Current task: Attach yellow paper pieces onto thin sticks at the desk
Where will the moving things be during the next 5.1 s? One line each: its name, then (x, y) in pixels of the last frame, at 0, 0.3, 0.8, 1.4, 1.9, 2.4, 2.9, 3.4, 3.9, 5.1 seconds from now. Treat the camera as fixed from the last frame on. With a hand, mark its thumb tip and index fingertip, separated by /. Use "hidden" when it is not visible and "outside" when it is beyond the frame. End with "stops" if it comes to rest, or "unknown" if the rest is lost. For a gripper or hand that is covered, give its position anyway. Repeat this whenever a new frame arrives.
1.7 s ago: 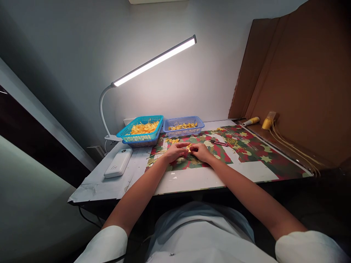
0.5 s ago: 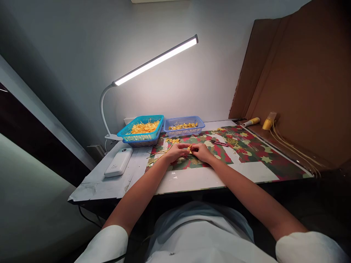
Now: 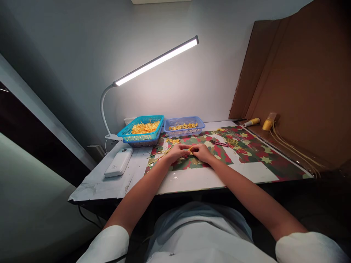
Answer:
yellow paper flower on thin stick: (190, 150) (191, 150) (191, 148) (188, 147) (183, 148) (186, 149) (190, 149) stops
small yellow paper piece: hidden hidden hidden hidden hidden hidden hidden hidden (179, 139) (192, 143)
left hand: (192, 153)/(194, 148) (192, 153)/(193, 148) (192, 151)/(191, 146) (193, 150)/(192, 143) (192, 152)/(191, 145) (188, 151)/(189, 145) (188, 149)/(191, 147) (193, 152)/(194, 153) (182, 144)/(181, 143) (191, 142)/(192, 140)
right hand: (192, 152)/(189, 154) (191, 152)/(189, 154) (191, 149)/(189, 150) (191, 146)/(190, 146) (200, 135)/(200, 135) (205, 131)/(206, 130) (199, 138)/(200, 136) (204, 133)/(204, 132) (195, 142)/(195, 140) (193, 145)/(193, 149)

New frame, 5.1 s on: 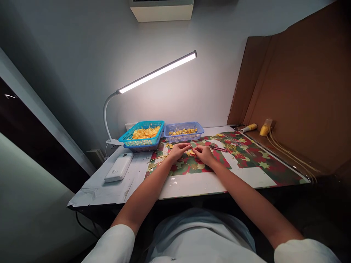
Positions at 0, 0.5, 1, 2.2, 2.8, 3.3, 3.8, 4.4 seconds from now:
left hand: (191, 147)/(191, 145) (191, 147)/(192, 147) (193, 147)/(193, 148) (196, 153)/(196, 155) (195, 151)/(193, 150) stops
right hand: (193, 150)/(192, 154) (192, 150)/(192, 153) (192, 149)/(192, 149) (197, 143)/(195, 143) (197, 148)/(199, 153) (197, 150)/(197, 155) stops

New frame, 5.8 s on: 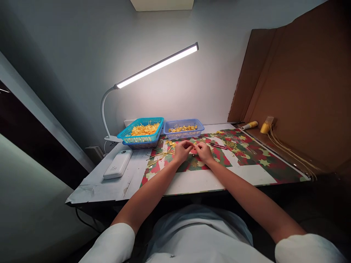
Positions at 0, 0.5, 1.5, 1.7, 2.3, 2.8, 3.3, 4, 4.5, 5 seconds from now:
left hand: (193, 146)/(193, 146) (192, 146)/(193, 146) (191, 151)/(191, 152) (189, 150)/(189, 151) (191, 148)/(190, 149) (192, 148)/(192, 149) (193, 147)/(194, 147) (196, 151)/(196, 150) (198, 148)/(197, 148) (197, 158)/(197, 158)
right hand: (196, 144)/(197, 150) (196, 148)/(196, 149) (196, 151)/(195, 153) (197, 150)/(196, 152) (193, 151)/(194, 147) (193, 149)/(195, 149) (195, 143)/(196, 145) (208, 134)/(209, 136) (206, 141)/(206, 140) (204, 139)/(204, 139)

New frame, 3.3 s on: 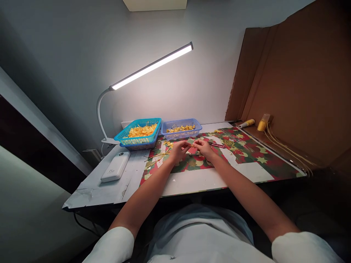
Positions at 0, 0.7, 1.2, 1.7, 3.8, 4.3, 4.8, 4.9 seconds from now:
yellow paper flower on thin stick: (188, 149) (195, 150) (197, 149) (194, 152) (192, 157) stops
small yellow paper piece: hidden hidden hidden hidden (171, 145) (193, 138) (189, 143) (189, 143)
left hand: (191, 147)/(192, 147) (194, 150)/(194, 150) (196, 148)/(195, 147) (195, 158)/(196, 157) unknown
right hand: (193, 143)/(194, 145) (205, 134)/(207, 135) (204, 140)/(204, 139) (202, 138)/(202, 138) (171, 146)/(172, 147) (194, 141)/(193, 142) (191, 145)/(192, 146) (191, 144)/(192, 146)

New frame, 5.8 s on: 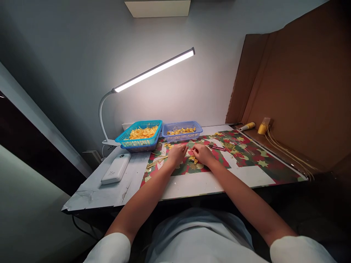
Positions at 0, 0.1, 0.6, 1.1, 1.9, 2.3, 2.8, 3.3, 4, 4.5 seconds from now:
left hand: (187, 147)/(185, 153) (188, 147)/(185, 153) (185, 147)/(187, 151) (181, 144)/(185, 145) (179, 142)/(184, 143) (187, 150)/(188, 145) (190, 149)/(189, 148) (190, 149)/(189, 148) (190, 147)/(189, 148) (189, 146)/(188, 148)
right hand: (193, 150)/(193, 152) (194, 150)/(194, 153) (195, 147)/(194, 149) (186, 148)/(191, 149) (182, 151)/(188, 151) (188, 146)/(193, 148) (189, 147)/(194, 148) (190, 147)/(193, 147) stops

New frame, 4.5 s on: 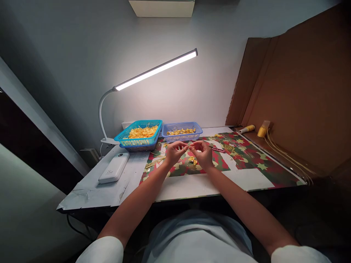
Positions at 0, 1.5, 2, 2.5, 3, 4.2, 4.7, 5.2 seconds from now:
yellow paper flower on thin stick: (194, 161) (194, 161) (194, 161) (194, 161) (192, 152) stops
small yellow paper piece: (189, 145) (190, 148) (193, 150) (195, 150) (194, 151) (194, 151) (193, 150) hidden
left hand: (189, 147)/(188, 148) (189, 147)/(187, 150) (192, 156)/(188, 158) (192, 156)/(190, 161) (192, 150)/(190, 153) (196, 152)/(192, 155) (193, 151)/(191, 154) (192, 154)/(192, 157)
right hand: (190, 147)/(192, 146) (192, 148)/(191, 151) (194, 149)/(194, 151) (196, 150)/(201, 155) (196, 153)/(202, 156) (194, 151)/(196, 155) (194, 147)/(197, 156) (195, 150)/(194, 155)

